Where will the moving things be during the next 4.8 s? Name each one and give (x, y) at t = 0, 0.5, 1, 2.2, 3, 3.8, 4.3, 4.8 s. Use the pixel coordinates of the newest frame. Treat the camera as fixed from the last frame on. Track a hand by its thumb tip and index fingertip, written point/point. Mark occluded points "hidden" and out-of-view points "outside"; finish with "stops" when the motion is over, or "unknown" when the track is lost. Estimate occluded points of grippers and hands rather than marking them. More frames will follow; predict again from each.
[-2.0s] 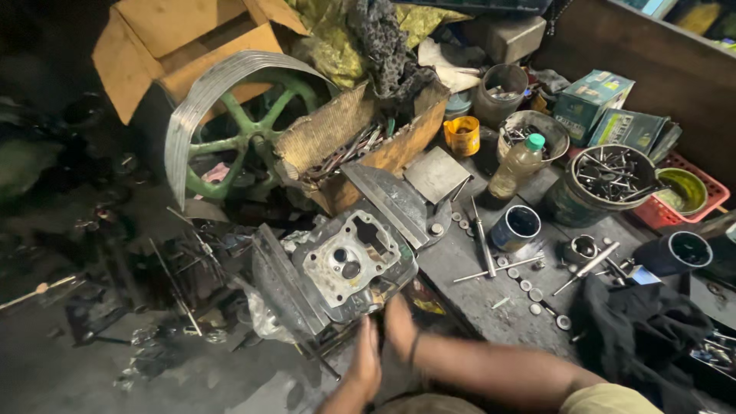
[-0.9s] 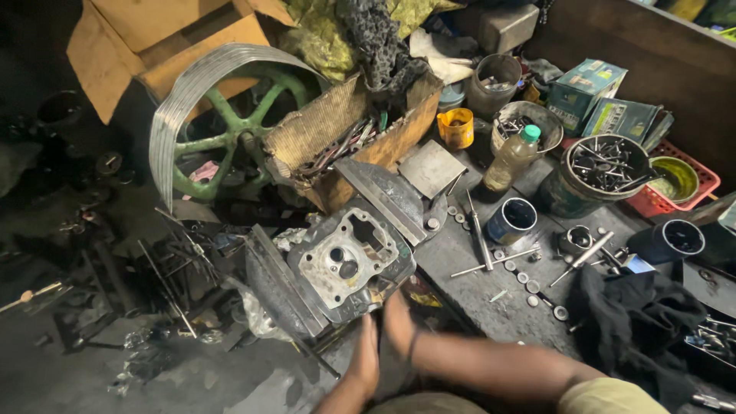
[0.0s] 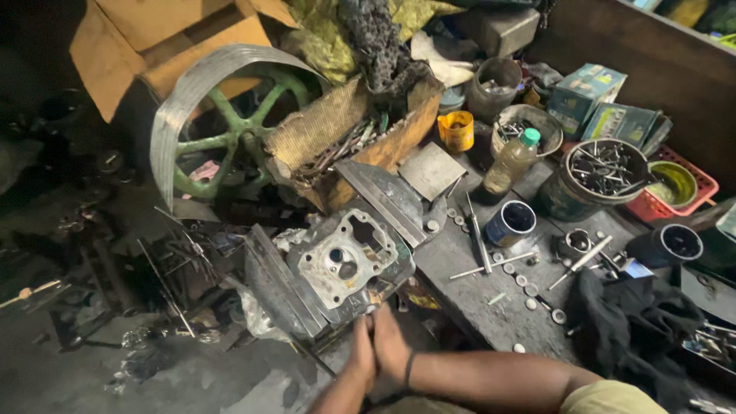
thin metal valve lapping rod: (370, 321) (385, 320) (371, 322) (368, 313) (366, 313) (374, 320) (385, 315) (366, 314)
left hand: (373, 323)/(386, 324) (361, 319)/(385, 314) (369, 319)/(380, 322) (358, 317)/(376, 309) (365, 317)/(379, 316) (357, 318)/(382, 312) (357, 313)/(376, 307) (367, 316)/(378, 319)
right hand: (375, 296)/(366, 289) (387, 280)/(376, 274) (382, 299)/(372, 287) (379, 301)/(372, 289) (377, 295)/(368, 301) (381, 288)/(373, 276) (384, 280)/(379, 270) (375, 303)/(370, 291)

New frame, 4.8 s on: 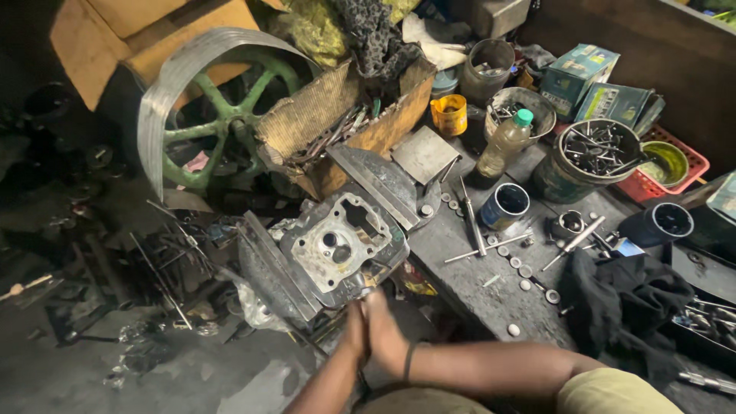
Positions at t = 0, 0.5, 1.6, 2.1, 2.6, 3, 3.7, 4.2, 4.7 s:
thin metal valve lapping rod: (363, 301) (366, 306) (359, 301) (375, 307) (375, 305) (373, 306) (380, 302) (363, 302) (359, 300)
left hand: (364, 303)/(375, 306) (361, 307)/(372, 300) (350, 304)/(378, 304) (354, 312)/(373, 300) (350, 310)/(363, 296) (352, 306)/(373, 299) (351, 306)/(373, 297) (363, 303)/(372, 306) (355, 304)/(369, 293)
right hand: (372, 290)/(367, 279) (374, 282)/(365, 274) (371, 288)/(370, 275) (380, 275)/(370, 267) (378, 271)/(366, 268) (379, 275)/(364, 275) (372, 269)/(363, 259) (373, 282)/(365, 270) (369, 281)/(367, 270)

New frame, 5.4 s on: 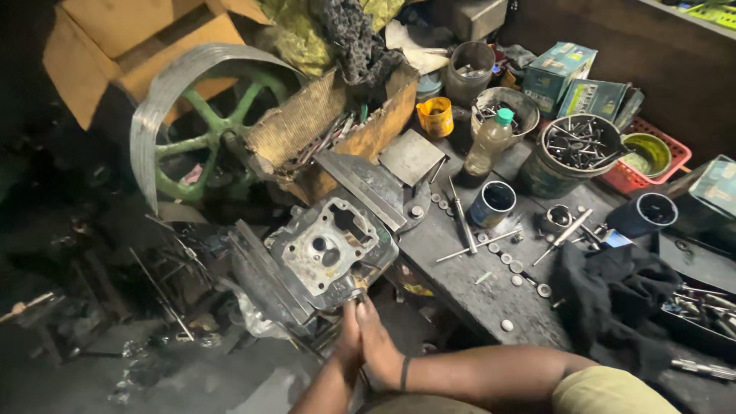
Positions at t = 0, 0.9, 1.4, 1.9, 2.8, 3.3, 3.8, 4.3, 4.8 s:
thin metal valve lapping rod: (357, 301) (370, 308) (375, 302) (356, 307) (363, 308) (377, 301) (366, 309) (358, 302) (372, 308)
left hand: (358, 305)/(373, 313) (351, 310)/(375, 299) (349, 309)/(370, 299) (347, 310)/(366, 298) (364, 310)/(365, 298) (355, 306)/(372, 293) (351, 305)/(375, 302) (349, 309)/(368, 298) (350, 311)/(369, 300)
right hand: (371, 292)/(364, 282) (372, 277)/(364, 269) (381, 266)/(371, 265) (373, 284)/(361, 278) (372, 283)/(364, 275) (371, 273)/(363, 266) (374, 278)/(362, 275) (369, 290)/(363, 279) (369, 277)/(361, 270)

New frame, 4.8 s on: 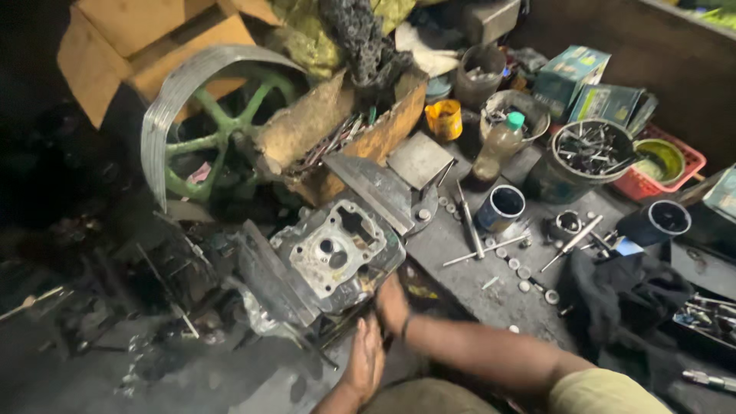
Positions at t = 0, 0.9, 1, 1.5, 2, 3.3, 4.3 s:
thin metal valve lapping rod: (376, 309) (377, 308) (360, 301) (365, 308) (380, 303) (360, 309) (381, 302)
left hand: (354, 313)/(373, 302) (357, 310)/(371, 299) (356, 305)/(374, 304) (357, 307)/(375, 306) (352, 305)/(375, 296) (369, 308)/(375, 300) (361, 307)/(377, 298)

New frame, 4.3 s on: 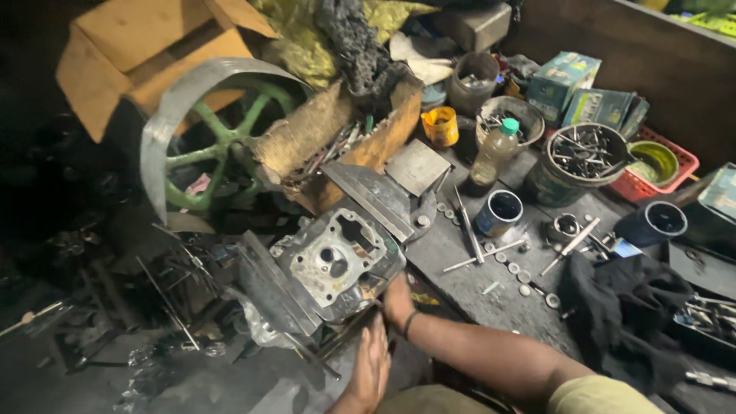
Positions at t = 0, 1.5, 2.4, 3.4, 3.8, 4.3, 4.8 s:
thin metal valve lapping rod: (382, 309) (375, 313) (380, 313) (367, 316) (366, 314) (383, 313) (369, 315)
right hand: (378, 281)/(367, 280) (381, 282)/(368, 280) (385, 278)/(372, 273) (369, 296)/(366, 281) (374, 293)/(370, 281) (384, 283)/(376, 277) (376, 290)/(368, 282)

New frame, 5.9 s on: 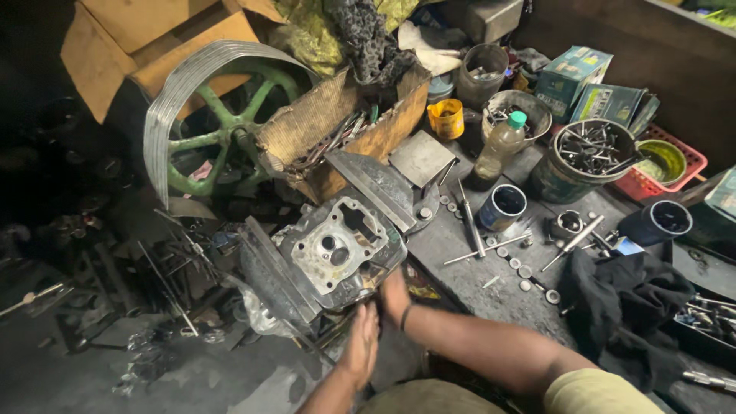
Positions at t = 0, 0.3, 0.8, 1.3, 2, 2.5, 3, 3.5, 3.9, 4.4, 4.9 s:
thin metal valve lapping rod: (378, 304) (376, 307) (377, 308) (362, 298) (365, 306) (361, 302) (376, 305) (377, 305) (374, 307) (359, 298) (367, 307)
left hand: (357, 305)/(369, 295) (357, 304)/(372, 294) (359, 308)/(378, 300) (354, 302)/(379, 303) (367, 304)/(380, 310) (358, 305)/(372, 302) (351, 307)/(375, 294) (352, 308)/(371, 297) stops
right hand: (380, 270)/(372, 264) (370, 276)/(364, 267) (379, 276)/(367, 274) (375, 286)/(365, 278) (377, 281)/(367, 274) (373, 286)/(369, 274) (372, 277)/(369, 263) (380, 270)/(369, 265) (379, 273)/(369, 269) (372, 288)/(366, 279) (368, 280)/(366, 264)

